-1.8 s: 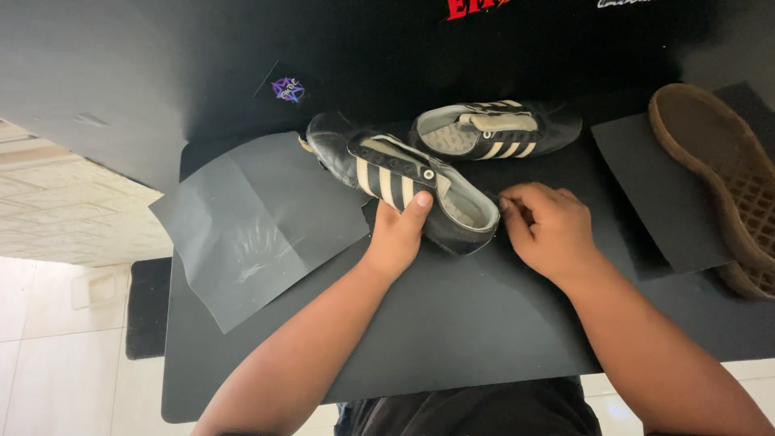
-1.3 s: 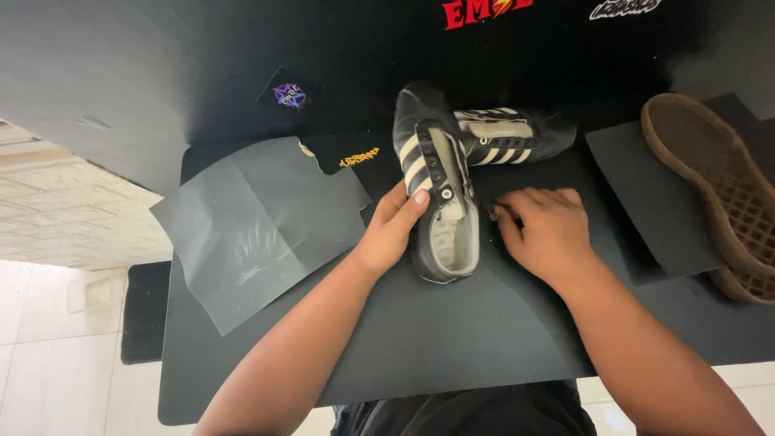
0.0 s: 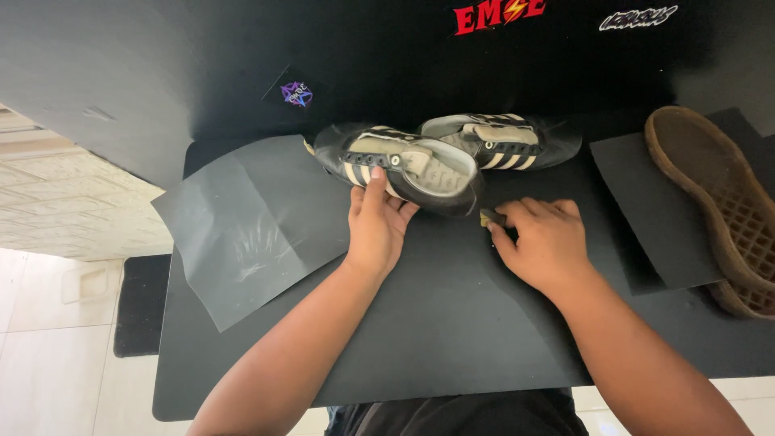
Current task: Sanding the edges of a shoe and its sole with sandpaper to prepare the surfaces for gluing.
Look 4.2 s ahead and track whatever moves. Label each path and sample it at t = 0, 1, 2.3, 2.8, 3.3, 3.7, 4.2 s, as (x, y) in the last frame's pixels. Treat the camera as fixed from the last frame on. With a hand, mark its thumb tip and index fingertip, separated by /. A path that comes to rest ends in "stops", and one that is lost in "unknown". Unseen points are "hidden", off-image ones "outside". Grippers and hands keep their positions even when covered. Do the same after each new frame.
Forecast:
black shoe with cream stripes: (396, 167) (383, 157) (384, 192) (386, 189) (389, 189) (426, 166) (447, 137)
left hand: (377, 170)/(383, 175) (409, 177)/(372, 166) (453, 223)/(452, 247) (454, 236)/(439, 237) (419, 190)/(433, 172) (424, 162)/(444, 140) (468, 109)/(464, 92)
right hand: (492, 224)/(502, 212) (491, 225)/(498, 214) (487, 231)/(492, 219) (488, 235)/(491, 224) stops

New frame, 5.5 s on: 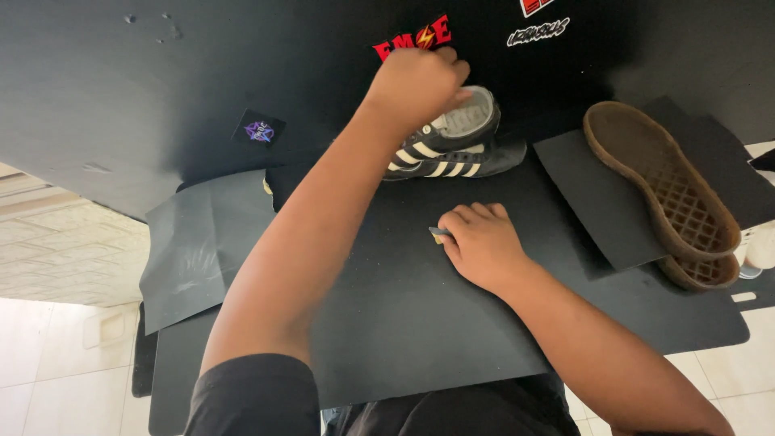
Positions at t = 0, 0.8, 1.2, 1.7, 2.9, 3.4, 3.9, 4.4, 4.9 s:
black shoe with cream stripes: (434, 136) (408, 138) stops
creased gray sandpaper sheet: (206, 246) (206, 246) (203, 255) (260, 254) (253, 253) stops
small folded gray sandpaper piece: (438, 234) (421, 238) (415, 244) (407, 247) (327, 272) (331, 261) stops
brown rubber sole: (660, 179) (660, 179) (660, 179) (660, 179) (660, 179) (660, 179) (657, 174) (659, 163) (493, 234)
left hand: (466, 97)/(444, 81) (339, 237)/(314, 196) (306, 259)/(261, 233) (374, 309)/(358, 255) (370, 320)/(370, 285) (360, 310)/(362, 278) (355, 311)/(358, 283) (354, 317)/(358, 291) (346, 315)/(334, 276)
right hand: (446, 234)/(448, 233) (437, 243)/(436, 234) (433, 247)/(435, 238) (429, 251)/(436, 244) (408, 270)/(395, 257) (581, 190)/(593, 171) (647, 212)/(664, 206) (677, 222)/(684, 221) (531, 274)/(532, 269)

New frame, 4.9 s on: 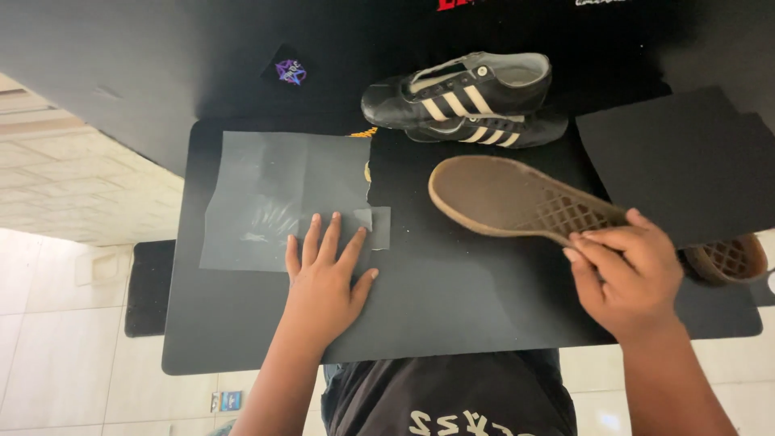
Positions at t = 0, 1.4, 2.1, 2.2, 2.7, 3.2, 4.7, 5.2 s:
brown rubber sole: (533, 203) (482, 248) (491, 233) stops
black sandpaper sheet: (678, 167) (713, 170) (634, 197) (547, 233) (473, 278) (501, 276) (417, 306) (381, 288)
left hand: (372, 270)/(362, 231) (433, 261)/(446, 230) (414, 236)/(428, 224) (387, 210)/(422, 217) (403, 239)/(415, 214) (402, 243)/(434, 224) (445, 220)/(437, 213) (417, 213)/(414, 213)
right hand: (573, 246)/(573, 242) (620, 238)/(656, 215) (642, 274)/(629, 284) (577, 313)/(576, 347) (498, 408)/(500, 370) (615, 272)/(629, 242) (483, 249)/(479, 238) (455, 244)/(452, 245)

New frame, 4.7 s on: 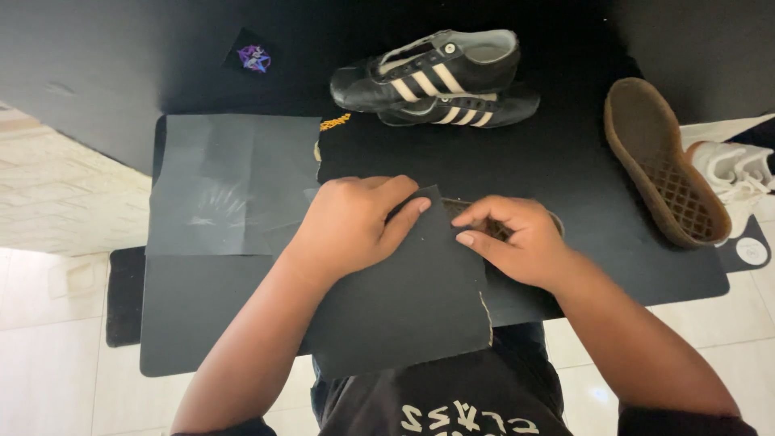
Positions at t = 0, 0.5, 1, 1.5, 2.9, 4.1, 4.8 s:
black sandpaper sheet: (394, 288) (368, 285) (371, 282) stops
left hand: (420, 202)/(412, 197) (392, 198)/(390, 198) (395, 198)/(397, 200) (396, 199)/(399, 203) (391, 193)/(393, 194) (385, 188)/(383, 184) (383, 187)/(378, 183)
right hand: (460, 230)/(456, 220) (433, 228)/(431, 228) (437, 233)/(433, 235) (438, 236)/(434, 235) (439, 239)/(436, 237) (445, 240)/(438, 239) (444, 231)/(442, 216)

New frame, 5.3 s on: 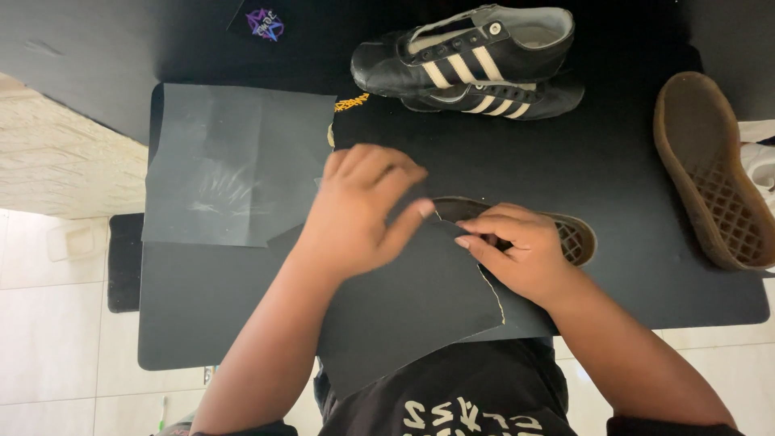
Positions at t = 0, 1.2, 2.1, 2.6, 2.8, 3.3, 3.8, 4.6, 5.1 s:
black sandpaper sheet: (387, 293) (382, 300) (384, 303) (384, 302) (386, 302) (390, 302) (396, 284) (746, 147) (703, 173)
small black sandpaper scrap: hidden hidden hidden hidden hidden (443, 220) (417, 188) (390, 173) (421, 205)
left hand: (429, 205)/(422, 177) (455, 236)/(444, 237) (461, 235)/(451, 233) (450, 224)/(442, 231) (451, 221)/(442, 228) (448, 216)/(438, 222) (425, 186)/(424, 190) (384, 177)/(387, 183) (427, 207)/(431, 210)
right hand: (463, 235)/(461, 226) (458, 236)/(457, 240) (461, 231)/(461, 238) (459, 230)/(461, 236) (458, 231)/(462, 237) (462, 230)/(464, 235) (475, 228)/(475, 224) outside outside

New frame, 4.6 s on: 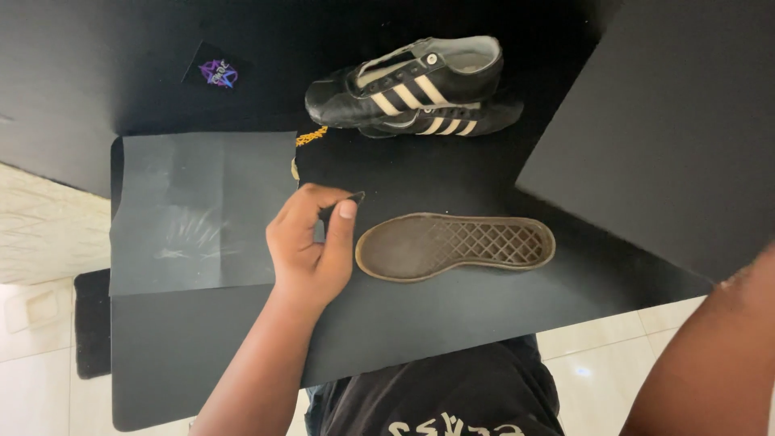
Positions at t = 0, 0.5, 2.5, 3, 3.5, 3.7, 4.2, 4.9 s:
brown rubber sole: (454, 245) (454, 245) (454, 245) (454, 245) (454, 245) (454, 245) (454, 245) (443, 230)
black sandpaper sheet: (666, 139) (636, 166) stops
small black sandpaper scrap: (351, 199) (385, 224) (405, 230) (406, 231) (406, 230) (407, 233) (428, 229) (456, 206)
left hand: (346, 203)/(350, 208) (391, 226)/(395, 228) (405, 235)/(407, 236) (404, 237)/(406, 238) (408, 232)/(407, 236) (413, 233)/(413, 231) (418, 235)/(423, 233) (417, 247)/(409, 208)

